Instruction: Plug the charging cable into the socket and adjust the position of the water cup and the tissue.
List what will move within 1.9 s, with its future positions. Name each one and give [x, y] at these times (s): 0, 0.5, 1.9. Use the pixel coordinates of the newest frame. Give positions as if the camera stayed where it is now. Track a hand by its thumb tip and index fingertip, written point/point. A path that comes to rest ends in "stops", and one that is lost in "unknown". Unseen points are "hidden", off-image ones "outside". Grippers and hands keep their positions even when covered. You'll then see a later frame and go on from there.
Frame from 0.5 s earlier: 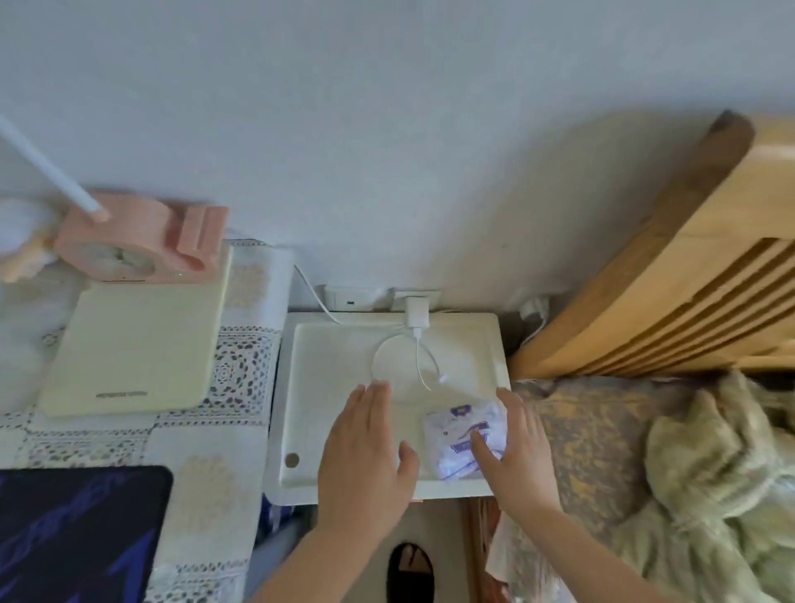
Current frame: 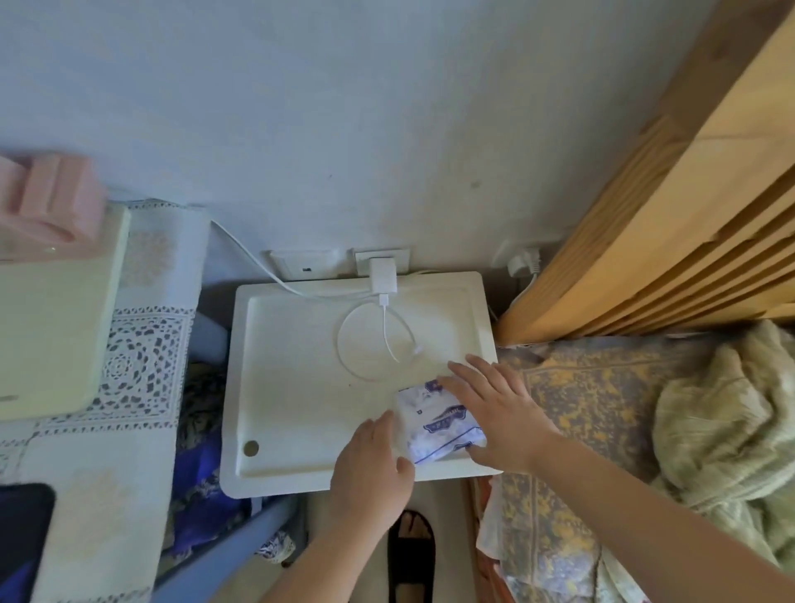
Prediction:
white and purple tissue pack: [441, 420] [437, 396] [442, 320]
left hand: [397, 452]/[392, 407] [399, 436]/[393, 374] [335, 392]/[308, 352]
right hand: [464, 441]/[442, 372] [448, 428]/[448, 359] [438, 327]/[451, 298]

